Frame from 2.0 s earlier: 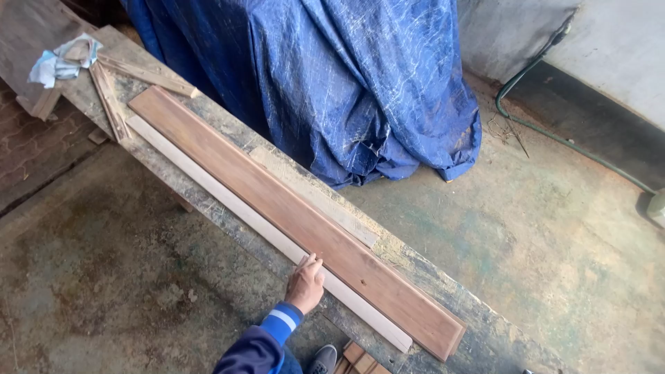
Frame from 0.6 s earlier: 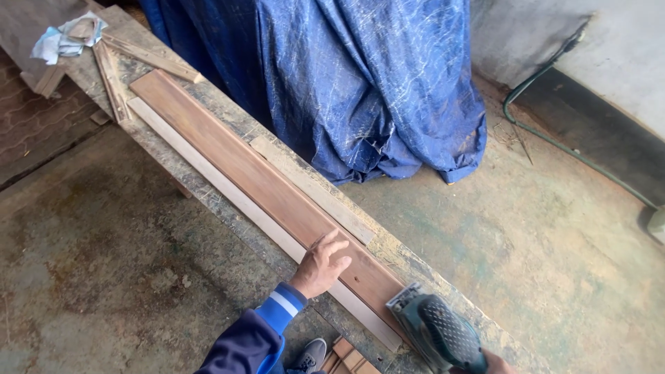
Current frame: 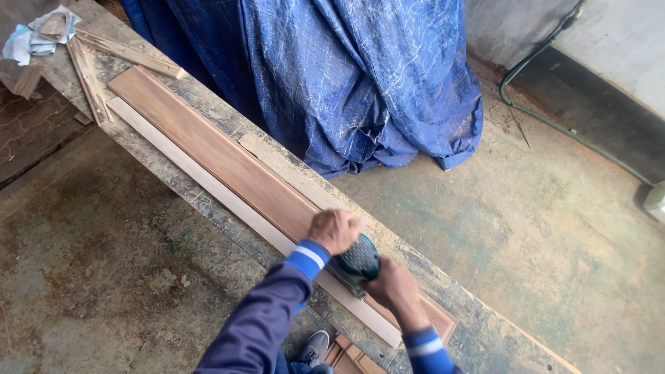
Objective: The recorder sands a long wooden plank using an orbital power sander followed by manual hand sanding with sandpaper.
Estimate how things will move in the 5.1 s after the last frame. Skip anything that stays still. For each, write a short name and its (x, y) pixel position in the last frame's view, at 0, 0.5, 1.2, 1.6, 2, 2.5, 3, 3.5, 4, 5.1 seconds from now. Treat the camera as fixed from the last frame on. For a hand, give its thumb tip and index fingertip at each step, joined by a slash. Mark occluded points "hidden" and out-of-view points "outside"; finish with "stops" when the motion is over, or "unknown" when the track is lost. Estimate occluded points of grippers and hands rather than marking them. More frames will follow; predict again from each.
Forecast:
teal orbital power sander: (351, 259) (394, 292) (411, 296) (340, 241) (384, 274) (365, 260) (357, 267) (444, 331) (394, 283) (428, 311)
left hand: (365, 216)/(345, 234) (415, 264)/(403, 275) (430, 274)/(412, 278) (348, 210)/(343, 216) (396, 245)/(382, 253) (374, 233)/(366, 237) (367, 230)/(359, 242) (467, 305)/(447, 307) (403, 251)/(387, 265) (443, 279)/(426, 292)
right hand: (361, 282)/(372, 275) (406, 321)/(419, 310) (428, 330)/(440, 321) (353, 267)/(361, 255) (398, 306)/(406, 297) (374, 288)/(384, 272) (361, 300)/(372, 285) (457, 367)/(468, 355) (407, 313)/(415, 303) (440, 341)/(450, 332)

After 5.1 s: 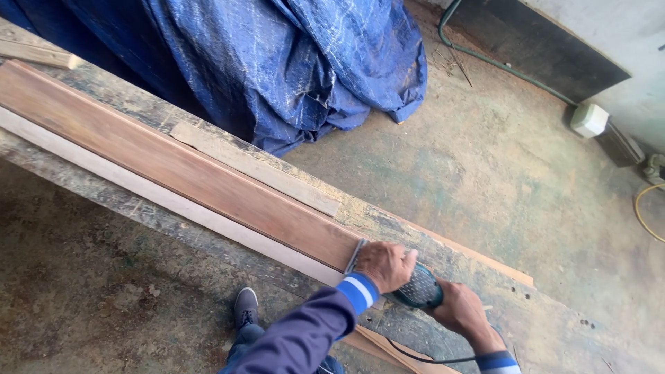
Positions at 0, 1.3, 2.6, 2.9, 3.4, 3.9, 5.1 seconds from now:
teal orbital power sander: (405, 280) (322, 241) (383, 259) (334, 237) (235, 195) (206, 191) (365, 255)
left hand: (414, 248)/(401, 264) (323, 201)/(314, 218) (387, 223)/(376, 232) (333, 196)/(327, 208) (237, 160)/(232, 170) (210, 153)/(208, 166) (371, 217)/(359, 237)
right hand: (420, 306)/(429, 294) (343, 259)/(348, 245) (397, 283)/(407, 268) (349, 264)/(360, 250) (258, 213)/(263, 205) (239, 214)/(242, 209) (379, 281)/(393, 270)

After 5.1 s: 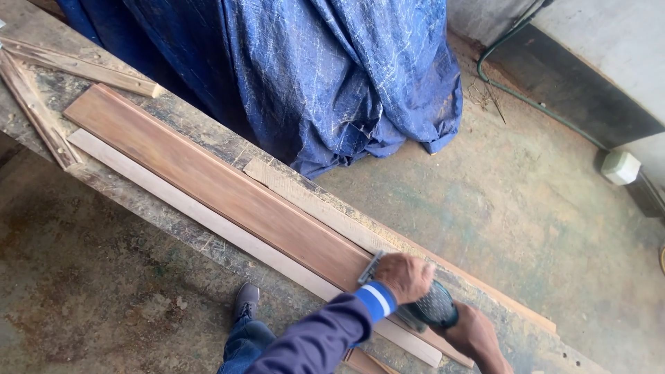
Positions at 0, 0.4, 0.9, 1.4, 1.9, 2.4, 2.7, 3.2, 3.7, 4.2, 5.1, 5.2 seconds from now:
teal orbital power sander: (419, 297) (345, 252) (318, 243) (412, 307) (329, 257) (243, 193) (264, 206) (366, 270) (329, 247) (284, 209) (433, 304) (441, 311)
left hand: (431, 262)/(416, 279) (345, 210)/(335, 228) (311, 203)/(303, 220) (417, 272)/(404, 288) (324, 217)/(314, 235) (234, 145)/(230, 166) (255, 162)/(249, 185) (397, 255)/(373, 267) (354, 219)/(331, 232) (298, 171)/(284, 184) (471, 293)/(449, 296) (479, 299)/(459, 304)
right hand: (431, 324)/(443, 314) (362, 272)/(369, 258) (336, 262)/(341, 248) (436, 327)/(435, 301) (346, 276)/(357, 265) (261, 216)/(272, 200) (283, 230)/(293, 214) (387, 302)/(399, 287) (349, 273)/(360, 261) (301, 233)/(312, 217) (459, 340)/(468, 325) (468, 342)/(480, 328)

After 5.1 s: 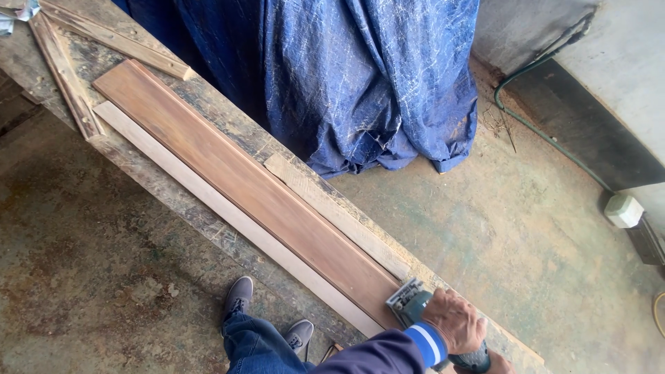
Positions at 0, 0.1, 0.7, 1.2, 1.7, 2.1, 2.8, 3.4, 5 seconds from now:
teal orbital power sander: (439, 326) (445, 334) (390, 277) (301, 214) (313, 231) (386, 289) (449, 346) (356, 264) (415, 287)
left hand: (483, 321)/(459, 320) (490, 328)/(468, 330) (417, 252)/(395, 263) (317, 177)/(302, 192) (326, 194)/(315, 204) (412, 268)/(396, 271) (487, 341)/(464, 346) (374, 235)/(361, 247) (470, 295)/(447, 296)
right hand: (457, 366)/(469, 352) (466, 369)/(479, 357) (401, 307)/(417, 300) (315, 238)/(325, 224) (326, 254)/(337, 239) (399, 319)/(412, 303) outside/(477, 361) (374, 287)/(384, 271) (423, 275)/(427, 285)

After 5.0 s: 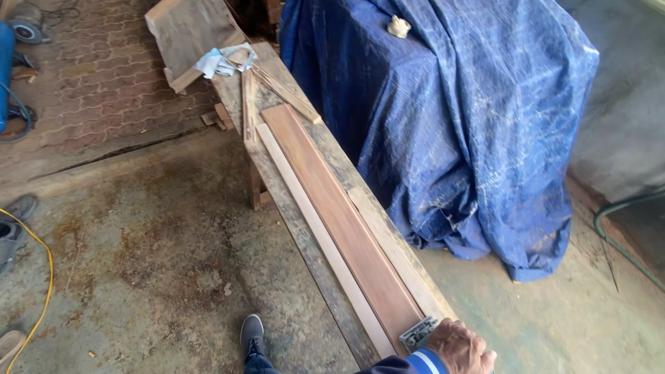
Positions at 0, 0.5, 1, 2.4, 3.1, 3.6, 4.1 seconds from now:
teal orbital power sander: (439, 348) (361, 270) (347, 238) (265, 127) (342, 243) (381, 286) (329, 211)
left hand: (492, 355)/(469, 355) (396, 260)/(383, 269) (359, 204)/(345, 216) (278, 110)/(272, 115) (367, 223)/(357, 228) (414, 285)/(401, 287) (357, 204)/(347, 211)

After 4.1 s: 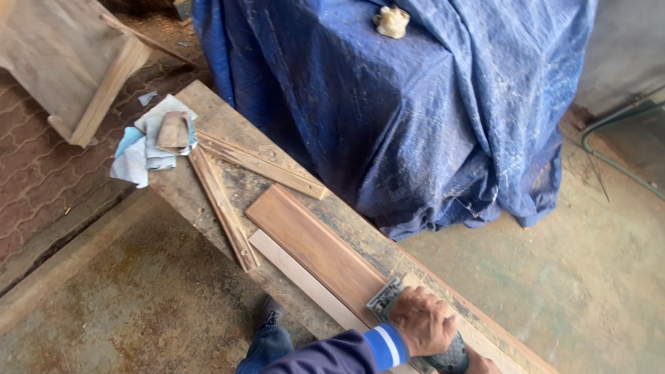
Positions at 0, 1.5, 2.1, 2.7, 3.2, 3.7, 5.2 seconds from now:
teal orbital power sander: (421, 327) (337, 263) outside (443, 339) (386, 296) (468, 363) (253, 185)
left hand: (457, 318)/(439, 318) (349, 230)/(337, 237) outside (459, 311)/(439, 320) (396, 264)/(380, 271) (497, 349)/(473, 350) (253, 139)/(252, 153)

